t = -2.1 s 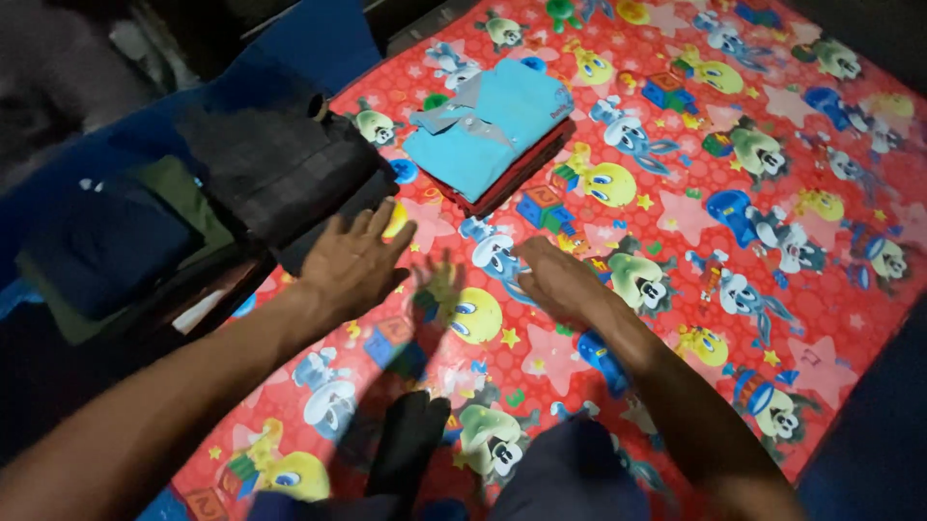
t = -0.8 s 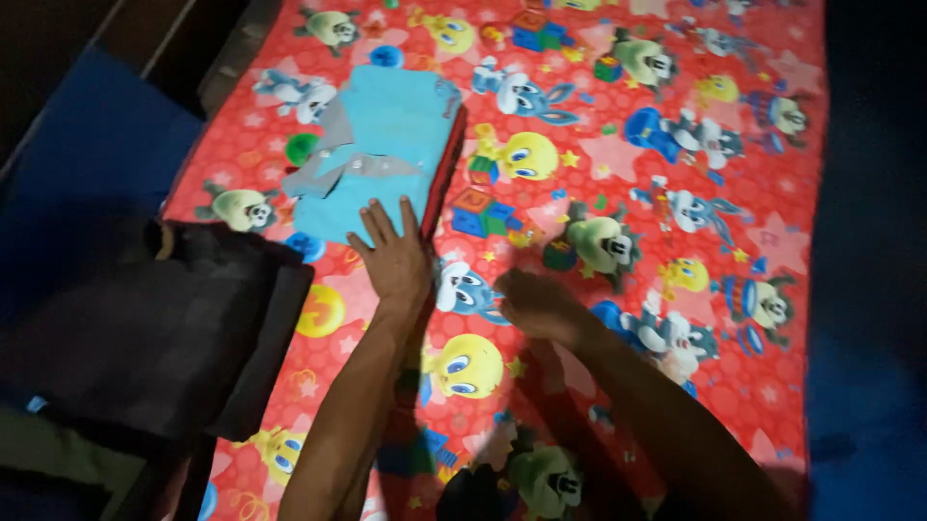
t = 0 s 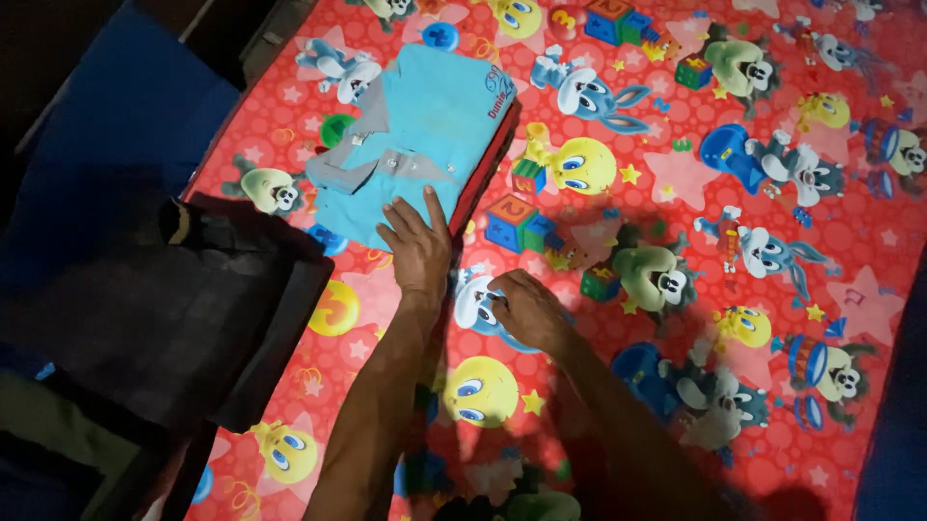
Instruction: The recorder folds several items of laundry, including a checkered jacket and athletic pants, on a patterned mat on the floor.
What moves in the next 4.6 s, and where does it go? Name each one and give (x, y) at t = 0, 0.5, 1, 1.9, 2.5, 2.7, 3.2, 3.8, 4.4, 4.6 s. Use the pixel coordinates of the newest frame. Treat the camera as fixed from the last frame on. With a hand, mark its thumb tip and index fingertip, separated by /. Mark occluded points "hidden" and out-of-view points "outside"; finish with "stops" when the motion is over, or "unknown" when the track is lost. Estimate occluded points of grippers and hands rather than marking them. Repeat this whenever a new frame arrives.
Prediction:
stack of folded shirts with light blue polo on top: (417, 148) (426, 205) (437, 256) (428, 252) (431, 252) (435, 258) (439, 279) stops
left hand: (426, 223)/(423, 189) (423, 290)/(422, 251) (471, 302)/(439, 254) (446, 251)/(420, 217) (457, 257)/(426, 220) (457, 266)/(427, 229) (470, 299)/(432, 259) (479, 326)/(450, 275) (472, 304)/(402, 261) (470, 306)/(391, 264)
right hand: (494, 306)/(494, 290) (482, 310)/(483, 290) (526, 274)/(487, 285) (503, 266)/(456, 251) (497, 269)/(457, 250) (500, 277)/(460, 260) (502, 297)/(462, 288) (505, 297)/(465, 277) stops

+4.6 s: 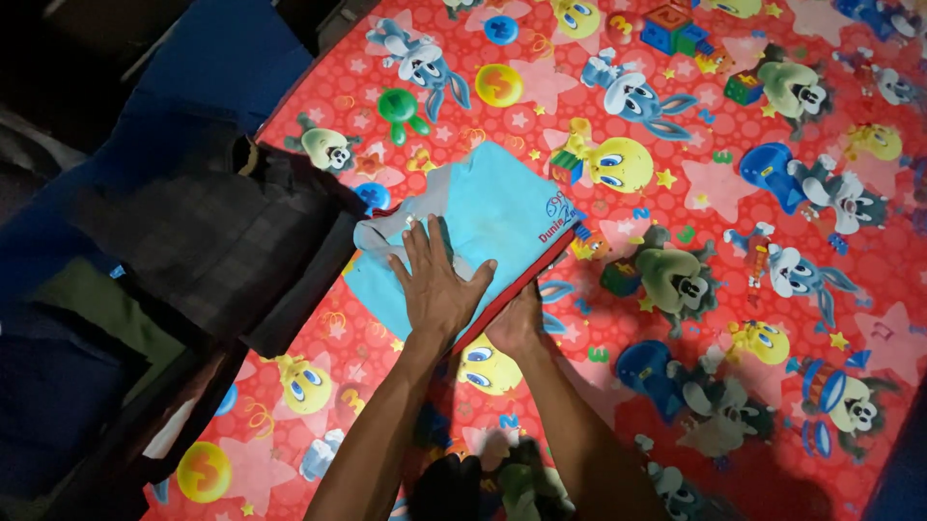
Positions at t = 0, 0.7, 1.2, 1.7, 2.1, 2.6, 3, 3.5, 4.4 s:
stack of folded shirts with light blue polo on top: (463, 243) (461, 247) (457, 245) (440, 245) (442, 244) (442, 242) (444, 240) (439, 224) (518, 161)
left hand: (495, 267)/(429, 219) (488, 266)/(448, 233) (466, 259)/(436, 231) (439, 239)/(419, 221) (453, 247)/(426, 211) (449, 244)/(429, 217) (445, 232)/(432, 209) (478, 222)/(457, 188) (618, 230)/(623, 109)
right hand: (527, 264)/(496, 250) (524, 266)/(492, 254) (524, 259)/(486, 245) (536, 244)/(481, 235) (546, 249)/(491, 235) (545, 251)/(493, 238) (503, 247)/(477, 244) (505, 223)/(451, 217) (557, 188)/(494, 160)

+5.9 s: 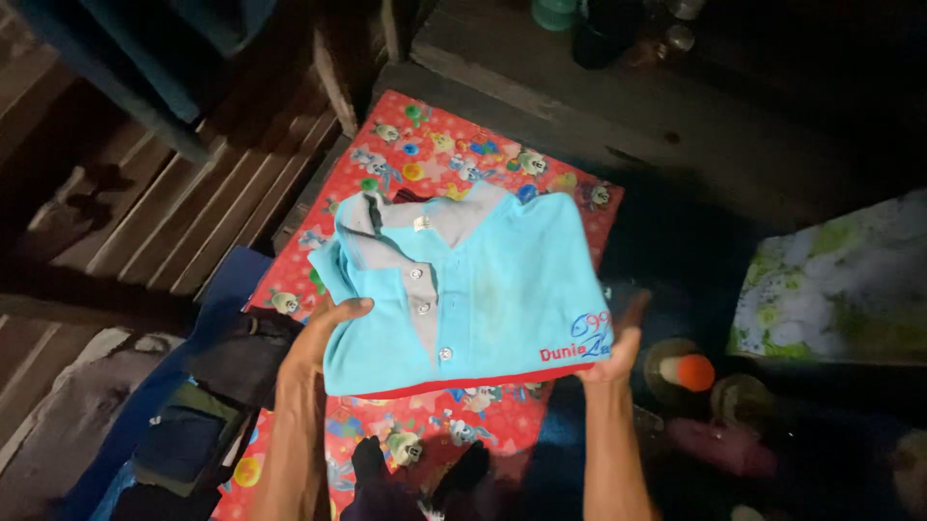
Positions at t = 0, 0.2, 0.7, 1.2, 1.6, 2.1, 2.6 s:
stack of folded shirts with light blue polo on top: (461, 292) (480, 282) (481, 206) (522, 120) (561, 85) (535, 44) outside
left hand: (366, 305)/(373, 280) (389, 290)/(392, 260) (405, 197)/(411, 189) (450, 111)/(450, 119) (496, 97)/(483, 96) (471, 59)/(463, 70) outside
right hand: (638, 294)/(576, 272) (653, 262)/(575, 266) (574, 198)/(562, 197) (616, 105)/(595, 115) (646, 51)/(619, 62) outside/(583, 2) outside

